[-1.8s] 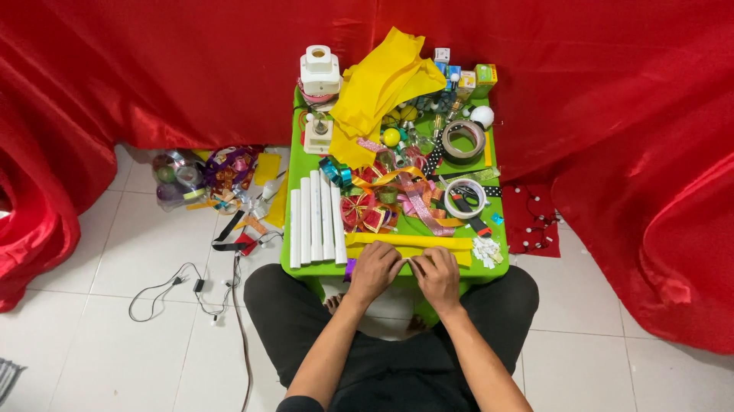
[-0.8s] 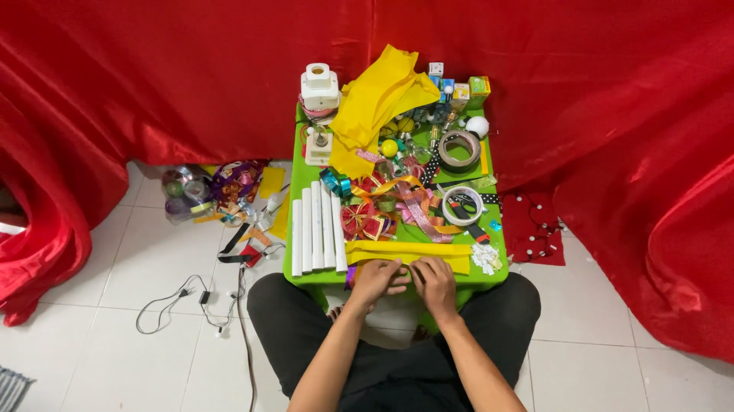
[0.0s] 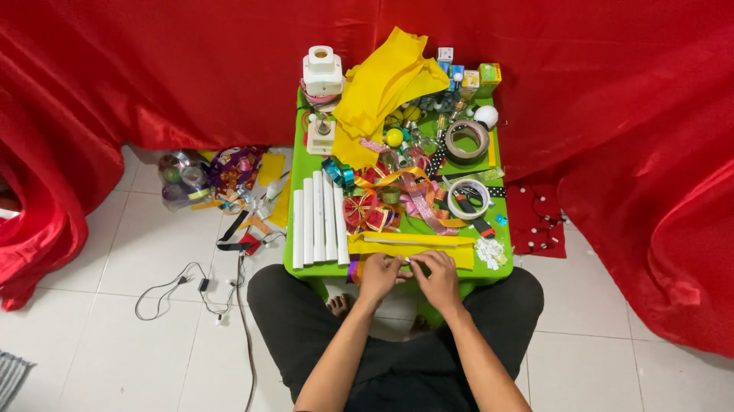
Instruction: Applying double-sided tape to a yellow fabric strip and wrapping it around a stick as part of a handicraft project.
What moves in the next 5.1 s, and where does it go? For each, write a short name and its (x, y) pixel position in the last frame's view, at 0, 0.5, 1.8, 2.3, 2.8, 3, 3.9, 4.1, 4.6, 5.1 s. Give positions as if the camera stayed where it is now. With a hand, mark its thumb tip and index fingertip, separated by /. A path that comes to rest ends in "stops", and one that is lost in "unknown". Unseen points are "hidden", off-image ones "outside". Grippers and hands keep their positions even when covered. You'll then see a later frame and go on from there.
left hand: (401, 258)/(391, 255) (405, 259)/(400, 257) stops

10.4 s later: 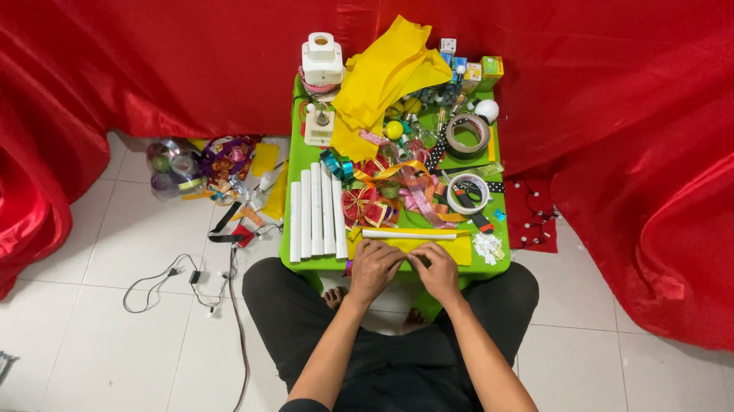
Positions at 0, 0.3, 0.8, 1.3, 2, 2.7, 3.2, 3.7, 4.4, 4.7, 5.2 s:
yellow fabric strip: (409, 245) (409, 245) (408, 245) (408, 245) (412, 246) (415, 243) (421, 242) (419, 250) (418, 252) (421, 252) (429, 250)
left hand: (403, 253)/(403, 256) (403, 254)/(404, 256) (403, 255)/(405, 256) (402, 256)/(405, 256) (400, 259)/(402, 258) (402, 257)/(404, 255) (396, 247)/(397, 247) (397, 252)/(398, 254) (393, 262)/(395, 255) (405, 241)/(412, 230) (420, 245)/(426, 236)
right hand: (410, 256)/(411, 256) (410, 256)/(411, 255) (412, 253)/(412, 253) (414, 253)/(413, 253) (493, 233)/(492, 232) (442, 263)/(440, 236) (440, 246)/(438, 245) (441, 255)/(438, 254) (443, 261)/(441, 258) (443, 264)/(442, 261) (447, 262)/(447, 259)

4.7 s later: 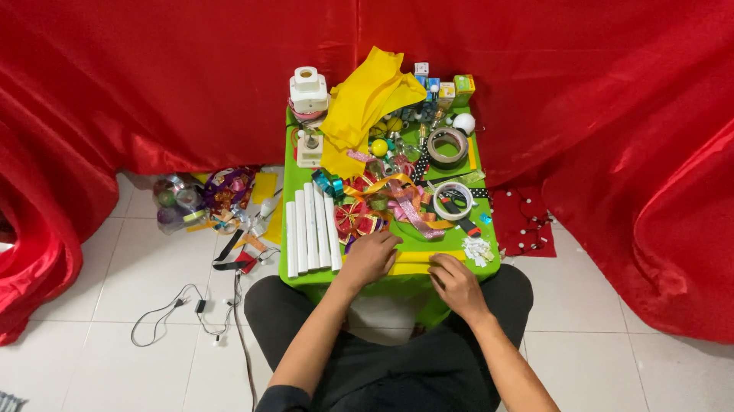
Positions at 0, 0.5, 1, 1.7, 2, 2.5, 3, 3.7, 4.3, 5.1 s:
yellow fabric strip: (408, 262) (417, 260) (386, 268) (380, 261) (388, 269) (388, 273) (383, 271) (386, 266) (388, 272) (393, 279)
left hand: (393, 252)/(399, 242) (408, 256)/(414, 248) (380, 264)/(381, 244) (365, 266)/(352, 247) (375, 275)/(364, 260) (352, 270)/(359, 260) (335, 268)/(349, 257) (362, 274)/(363, 262) stops
right hand: (431, 272)/(430, 269) (435, 270)/(434, 267) (434, 295)/(411, 265) (407, 308)/(411, 275) (414, 281)/(414, 269) (429, 275)/(419, 273) (439, 272)/(431, 266) (446, 268)/(435, 268) (422, 278)/(420, 272) (425, 287)/(421, 272)

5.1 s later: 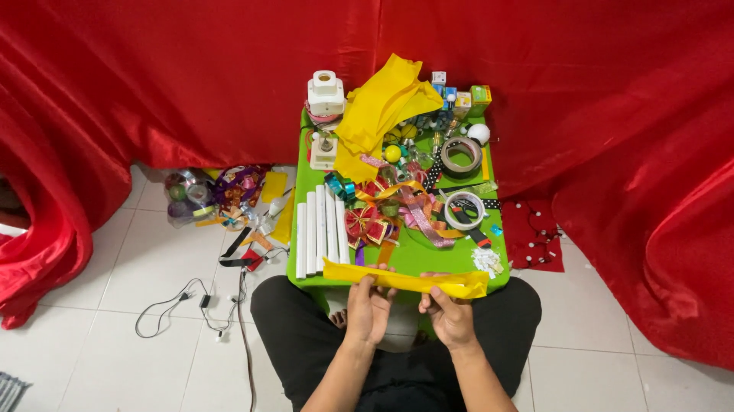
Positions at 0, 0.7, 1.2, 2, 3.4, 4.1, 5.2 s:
yellow fabric strip: (405, 282) (408, 280) (411, 283) (404, 281) (400, 280) (395, 293) (396, 298)
left hand: (371, 275)/(375, 265) (381, 278)/(381, 270) (380, 278)/(382, 269) (371, 273)/(375, 267) (377, 280)/(372, 272) (370, 298)/(364, 280) (384, 311)/(369, 292)
right hand: (436, 290)/(433, 275) (457, 277)/(448, 271) (446, 288)/(443, 279) (440, 297)/(447, 282) (442, 294)/(443, 273) (451, 318)/(470, 274) (452, 312)/(469, 297)

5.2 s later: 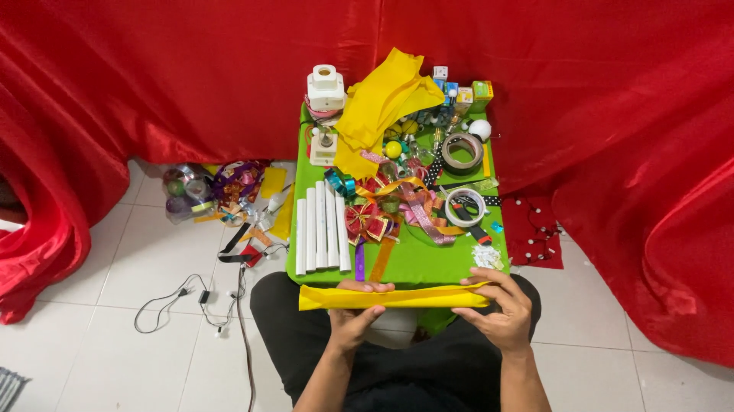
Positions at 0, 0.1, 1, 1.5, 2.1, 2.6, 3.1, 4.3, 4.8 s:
yellow fabric strip: (396, 298) (395, 297) (414, 297) (412, 293) stops
left hand: (384, 310)/(369, 291) (381, 310)/(366, 291) (394, 303)/(383, 284) (391, 299)/(379, 280) (390, 302)/(383, 282) (390, 301)/(381, 282) (391, 299)/(380, 279) (390, 301)/(383, 276) (393, 303)/(386, 281)
right hand: (453, 311)/(470, 296) (454, 311)/(472, 301) (438, 321)/(439, 287) (448, 312)/(450, 284) (460, 297)/(460, 277) (460, 299)/(460, 279) (464, 300)/(462, 280) (457, 305)/(456, 282) (466, 308)/(466, 285)

